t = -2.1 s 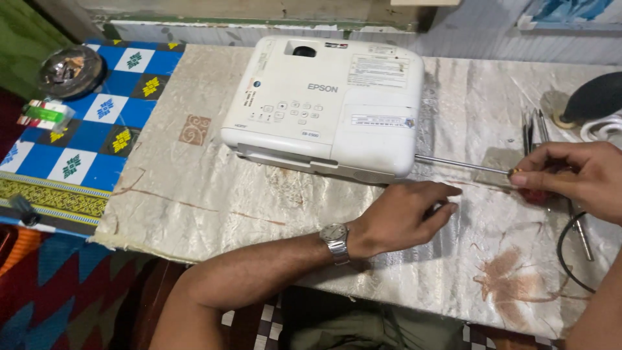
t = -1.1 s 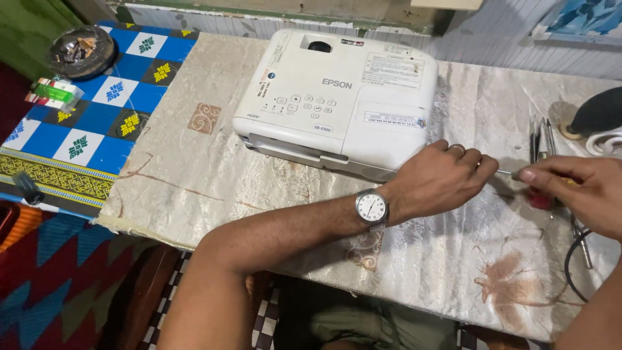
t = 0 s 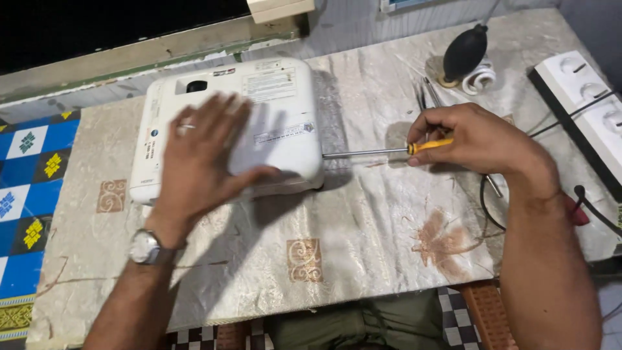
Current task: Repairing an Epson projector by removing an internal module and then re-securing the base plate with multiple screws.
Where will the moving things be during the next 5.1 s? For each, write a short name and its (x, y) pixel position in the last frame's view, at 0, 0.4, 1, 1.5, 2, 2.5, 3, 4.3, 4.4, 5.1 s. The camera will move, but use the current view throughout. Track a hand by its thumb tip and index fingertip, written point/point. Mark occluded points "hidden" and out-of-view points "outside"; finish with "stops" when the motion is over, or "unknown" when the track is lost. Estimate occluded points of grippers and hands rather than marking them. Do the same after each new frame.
white Epson projector: (231, 131) (228, 130) (228, 132) (230, 134) (232, 133) (237, 134) (231, 134) (268, 137) (264, 138) (261, 142)
yellow-handled screwdriver: (403, 150) (404, 152) (401, 160) (408, 160) (403, 118) (379, 117) (390, 126) stops
left hand: (273, 168)/(248, 102) (148, 107)/(149, 96) (122, 113)/(142, 99) (115, 119)/(140, 105) (98, 123)/(138, 111) (85, 127)/(136, 112) (93, 117)/(146, 113) (174, 126)/(176, 116) (172, 127)/(173, 116) (230, 135)/(231, 103)
right hand: (414, 167)/(411, 149) (407, 160)/(403, 149) (403, 159)/(404, 177) (407, 168)/(406, 181) (405, 129)/(404, 110) (365, 113)/(366, 112) (279, 111)/(295, 116) (300, 111)/(335, 118) (283, 117)/(324, 125) (238, 136)/(239, 102)

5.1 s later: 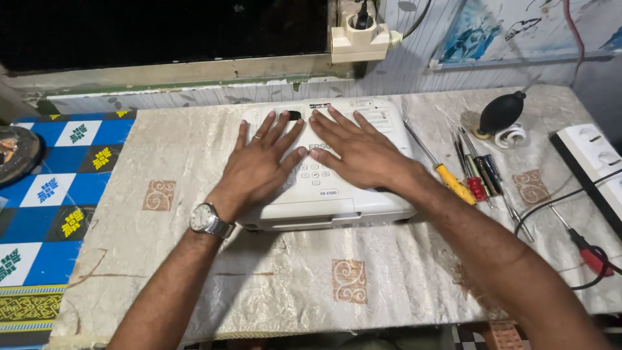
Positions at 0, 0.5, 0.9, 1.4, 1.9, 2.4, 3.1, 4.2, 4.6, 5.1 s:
left hand: (304, 151)/(302, 124) (272, 133)/(255, 106) (267, 131)/(245, 103) (261, 118)/(252, 104) (240, 111)/(249, 106) (245, 115)/(249, 104) (242, 114)/(248, 106) (249, 113)/(246, 111) (261, 133)/(246, 147) (261, 140)/(246, 154)
right hand: (314, 153)/(310, 124) (403, 103)/(414, 97) (380, 102)/(381, 95) (375, 102)/(378, 99) (359, 112)/(366, 95) (378, 93)/(371, 96) (376, 100)/(371, 97) (370, 103)/(385, 91) (385, 135)/(391, 149) (381, 146)/(387, 160)

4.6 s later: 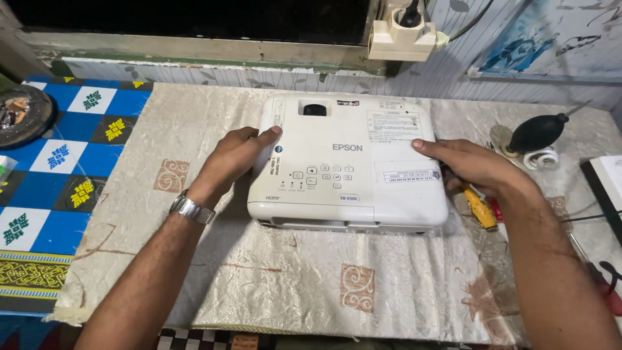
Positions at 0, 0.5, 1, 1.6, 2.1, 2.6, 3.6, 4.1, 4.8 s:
white Epson projector: (347, 160) (346, 167) (357, 131) (364, 162) (355, 159) (353, 160) (352, 162) (353, 162) (356, 166)
yellow-handled screwdriver: (468, 191) (468, 191) (468, 191) (468, 191) (468, 191) (468, 191) (464, 182) (455, 178) (507, 166)
left hand: (287, 130)/(266, 139) (285, 136)/(266, 146) (135, 116)/(242, 88) (183, 123)/(247, 145) (205, 119)/(253, 152) (208, 125)/(256, 160) (277, 130)/(275, 115) (275, 126)/(276, 112) (283, 130)/(295, 117)
right hand: (415, 146)/(415, 159) (409, 158)/(411, 171) (597, 136)/(457, 95) (481, 153)/(477, 157) (451, 168)/(450, 118) (443, 171)/(441, 112) (467, 190)/(475, 186) (449, 176)/(455, 169) (503, 190)/(500, 147)

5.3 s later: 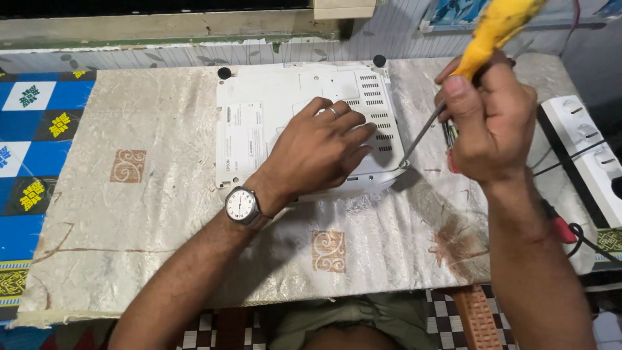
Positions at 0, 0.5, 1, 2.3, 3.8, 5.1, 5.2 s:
yellow-handled screwdriver: (465, 73) (414, 112) (417, 116) (403, 129) (403, 129) (395, 125) (400, 133)
left hand: (372, 151)/(373, 128) (369, 162)/(363, 162) (368, 163)/(363, 164) (386, 174)/(368, 169) (386, 172)/(373, 170) (379, 171)/(376, 169) (384, 173)/(376, 170)
right hand: (457, 77)/(445, 76) (404, 119)/(399, 118) (407, 121)/(405, 117) (406, 144)/(385, 120) (411, 136)/(399, 120) (382, 155)/(377, 132) (379, 158)/(381, 141)

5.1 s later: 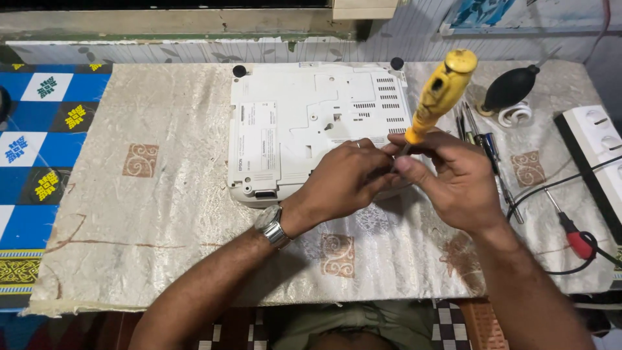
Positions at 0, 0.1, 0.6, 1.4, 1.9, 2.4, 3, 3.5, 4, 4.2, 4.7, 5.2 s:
yellow-handled screwdriver: (416, 132) (421, 140) (493, 94) (561, 51) (526, 75) (394, 135) (366, 116) (366, 108) (377, 129) (364, 133) (363, 137) (374, 137)
left hand: (395, 178)/(392, 176) (401, 181)/(392, 176) (401, 168)/(407, 157) (461, 120)/(460, 121) (388, 130)/(395, 124) (332, 169)/(341, 155) (359, 130)/(373, 26) (426, 105)/(349, 74) (411, 149)/(382, 93) (412, 177)/(375, 75) (346, 176)/(345, 110) (317, 177)/(325, 147)
right hand: (400, 162)/(396, 138) (396, 165)/(399, 148) (439, 127)/(444, 100) (526, 66)/(536, 43) (477, 87)/(510, 68) (369, 155)/(367, 148) (351, 167)/(360, 132) (343, 192)/(342, 156) (360, 175)/(364, 167) (361, 185)/(358, 158) (357, 170)/(342, 154) (359, 170)/(340, 134)

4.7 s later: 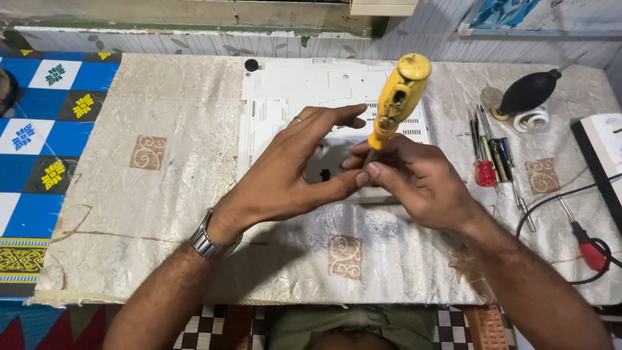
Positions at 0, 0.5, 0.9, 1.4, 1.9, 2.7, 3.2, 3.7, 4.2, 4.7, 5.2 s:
yellow-handled screwdriver: (380, 136) (392, 137) (460, 94) outside outside (299, 103) (287, 102) (468, 28) (490, 66) (513, 90) (500, 92)
left hand: (364, 177)/(364, 108) (331, 177)/(340, 145) (362, 171)/(374, 163) (463, 112)/(465, 116) (463, 112)/(469, 103) (279, 171)/(276, 163) (252, 168)/(261, 153) (246, 137)/(248, 118) (344, 137)/(359, 116) (337, 145)/(358, 114) (339, 142)/(359, 114)
right hand: (372, 170)/(357, 153) (375, 170)/(355, 133) (416, 132)/(405, 97) (588, 42)/(602, 30) (575, 44)/(615, 22) (275, 140)/(288, 99) (277, 109)/(276, 71) (438, 29)/(471, 36) (493, 27)/outside (498, 72)/(558, 16) (486, 79)/(537, 17)

